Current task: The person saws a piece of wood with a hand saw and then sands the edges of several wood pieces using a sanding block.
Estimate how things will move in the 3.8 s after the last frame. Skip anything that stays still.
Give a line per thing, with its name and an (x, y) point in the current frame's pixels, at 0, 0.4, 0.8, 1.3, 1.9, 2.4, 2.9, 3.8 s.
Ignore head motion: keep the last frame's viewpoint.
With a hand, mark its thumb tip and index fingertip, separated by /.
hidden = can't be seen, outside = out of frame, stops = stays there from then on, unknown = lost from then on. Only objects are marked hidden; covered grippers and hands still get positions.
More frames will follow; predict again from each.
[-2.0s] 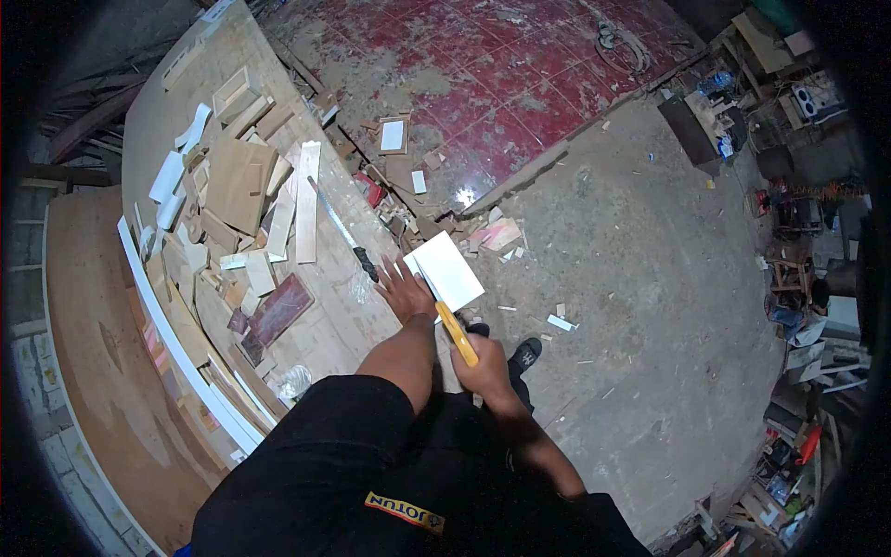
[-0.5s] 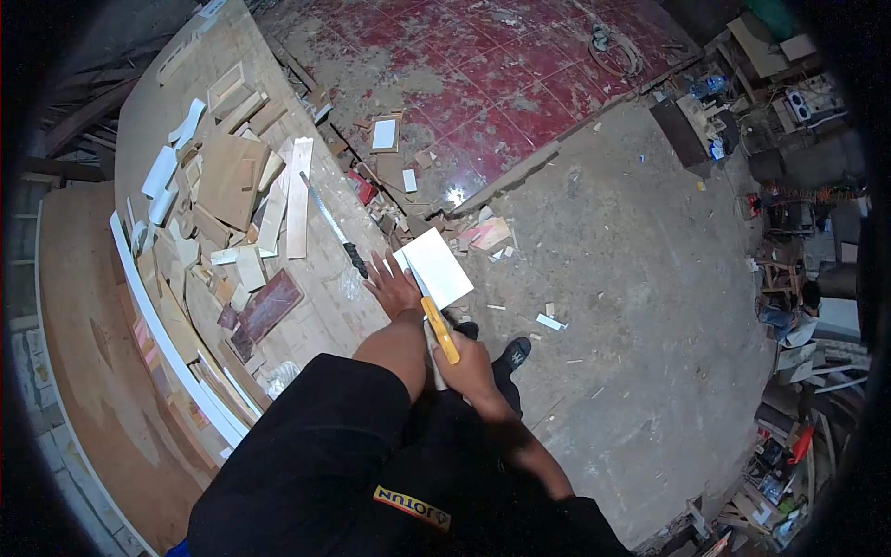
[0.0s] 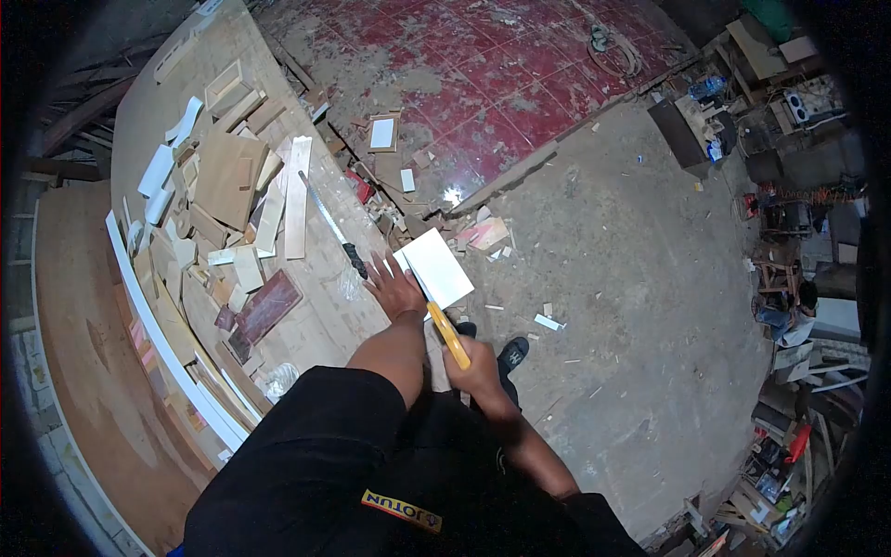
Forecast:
hand saw with yellow handle: (436, 312) (455, 349) (437, 326) (444, 320) (441, 316) (430, 323) (431, 317) (447, 333)
right hand: (446, 347)/(454, 350) (467, 393)/(473, 394) (441, 367)/(451, 368) (459, 365)/(467, 372) (449, 358)/(456, 359) (435, 362)/(448, 361) (433, 353)/(446, 354) (456, 379)/(466, 380)

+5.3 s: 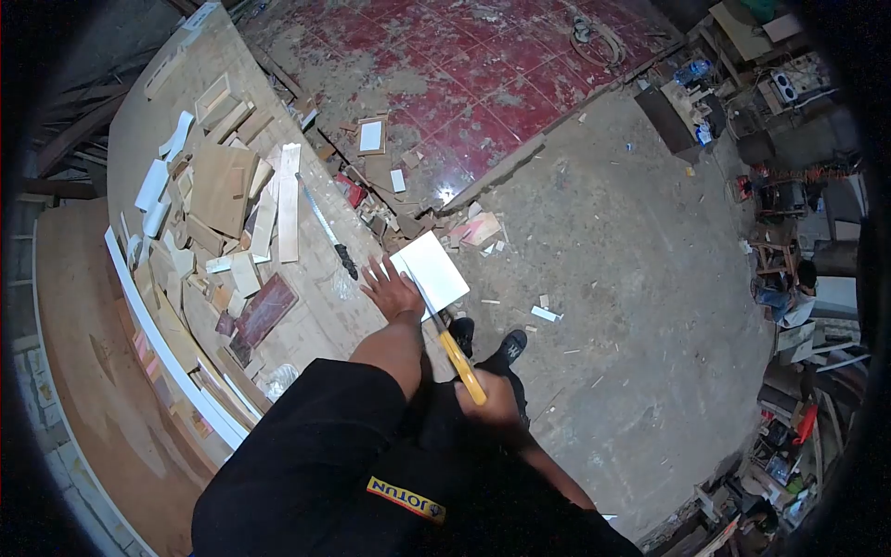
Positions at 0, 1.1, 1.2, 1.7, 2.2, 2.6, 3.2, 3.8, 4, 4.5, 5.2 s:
hand saw with yellow handle: (445, 338) (431, 317) (444, 333) (431, 314) (418, 296) (434, 327) (443, 338) (438, 326) (429, 309) (424, 304) (422, 295)
right hand: (458, 387)/(465, 382) (439, 354)/(449, 355) (457, 379)/(467, 381) (441, 351)/(451, 351) (424, 326)/(435, 330) (448, 370)/(458, 377) (457, 382)/(466, 386) (449, 368)/(460, 372) (436, 347)/(446, 348) (431, 340)/(441, 342) (426, 330)/(434, 329)

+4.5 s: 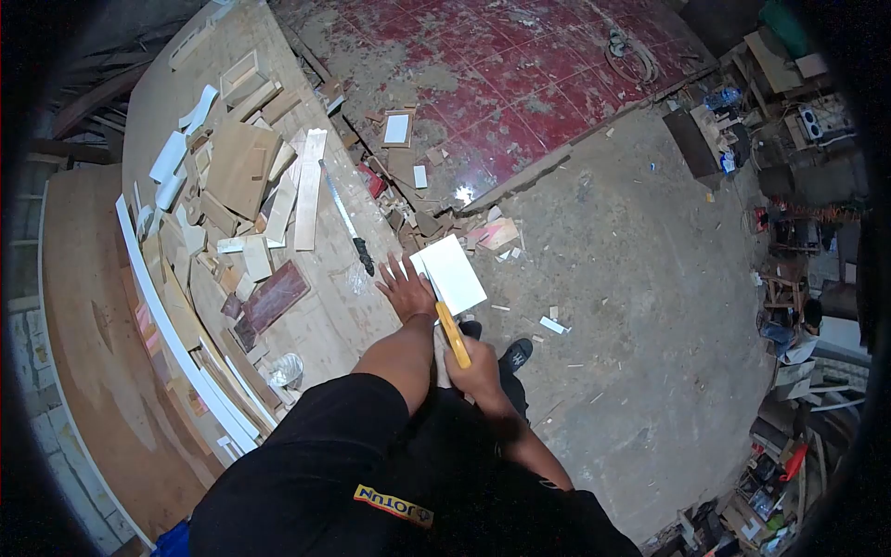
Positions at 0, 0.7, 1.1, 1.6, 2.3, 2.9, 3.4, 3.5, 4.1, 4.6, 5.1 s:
hand saw with yellow handle: (443, 311) (442, 301) (442, 305) (438, 308) (449, 331) (450, 338) (451, 353) (451, 344) (453, 348) (459, 366) (448, 334)
right hand: (447, 348)/(456, 350) (443, 337)/(450, 337) (440, 340)/(447, 333) (434, 341)/(448, 339) (456, 360)/(467, 366) (459, 375)/(469, 385) (459, 397)/(468, 402) (459, 384)/(466, 391) (464, 389)/(470, 395) (467, 411)/(475, 417) (456, 371)/(465, 378)

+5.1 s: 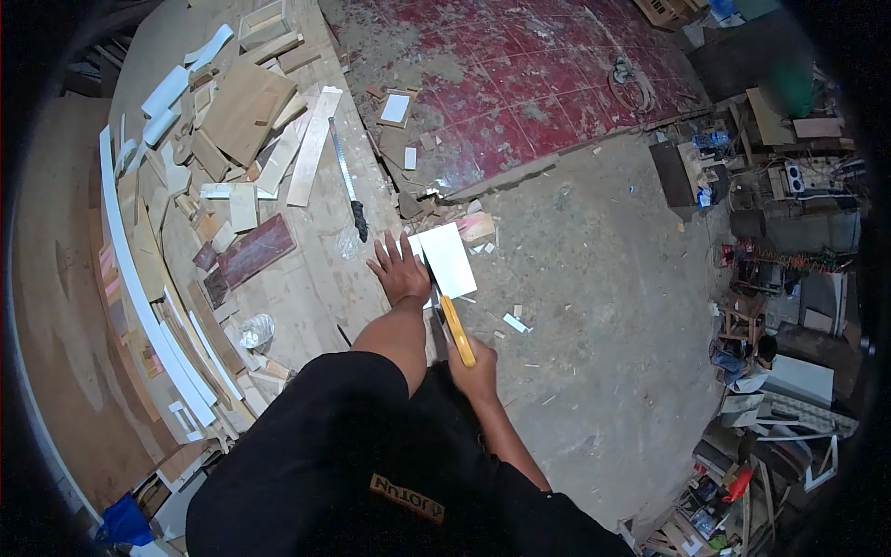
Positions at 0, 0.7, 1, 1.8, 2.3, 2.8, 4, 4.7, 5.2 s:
hand saw with yellow handle: (447, 305) (454, 322) (439, 279) (443, 290) (441, 288) (442, 291) (442, 290) (444, 295) (447, 297)
right hand: (452, 343)/(458, 351) (459, 366)/(463, 369) (440, 304)/(446, 311) (447, 326)/(453, 330) (444, 320)/(448, 327) (446, 322)/(452, 331) (445, 318)/(451, 326) (447, 328)/(454, 335) (450, 327)/(456, 332)

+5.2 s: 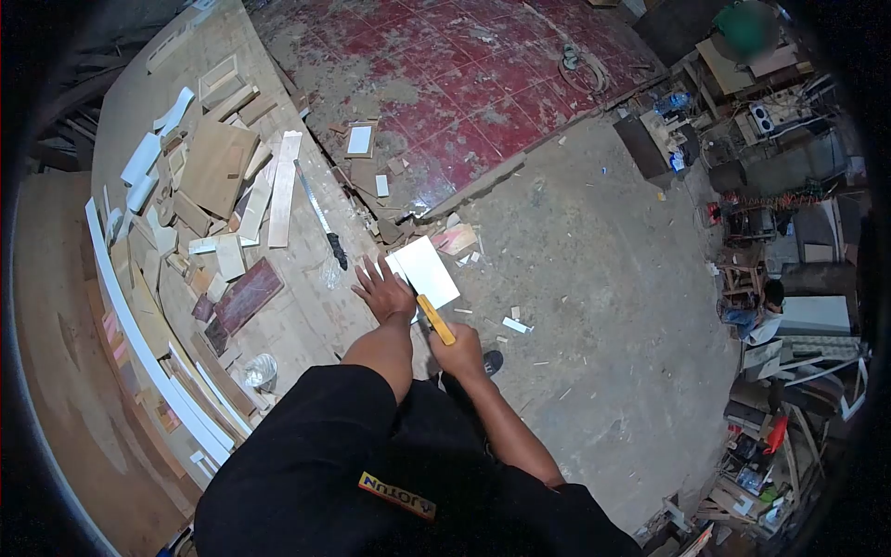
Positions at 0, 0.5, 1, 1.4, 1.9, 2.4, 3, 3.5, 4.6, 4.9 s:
hand saw with yellow handle: (426, 305) (431, 313) (437, 330) (431, 320) (426, 308) (425, 313) (421, 306) (423, 304) (422, 304) (433, 319)
right hand: (434, 333)/(442, 337) (442, 344)/(448, 347) (452, 369)/(461, 373) (446, 358)/(454, 363) (438, 340)/(446, 342) (436, 344)/(443, 348) (429, 333)/(437, 338) (433, 328)/(442, 332) (432, 333)/(439, 338) (446, 355)/(453, 358)

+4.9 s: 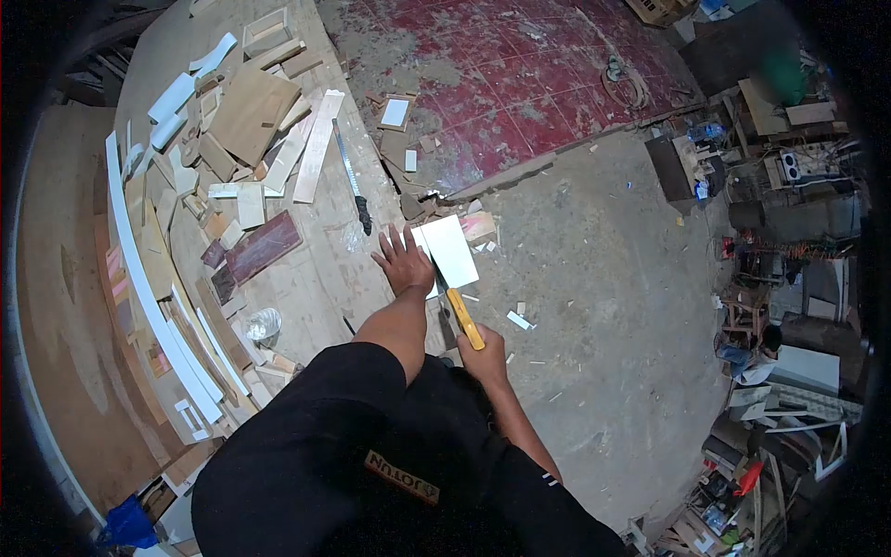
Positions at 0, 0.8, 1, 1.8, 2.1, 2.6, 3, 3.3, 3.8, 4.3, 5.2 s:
left hand: (419, 249)/(404, 229) (430, 235)/(426, 225) stops
right hand: (462, 334)/(467, 339) (453, 337)/(460, 339) (455, 332)/(460, 335) (457, 328)/(462, 332) (457, 326)/(461, 329) (458, 332)/(465, 336) (452, 314)/(457, 319) (452, 312)/(459, 320) (460, 328)/(465, 335) (464, 342)/(469, 348) (460, 330)/(466, 333)

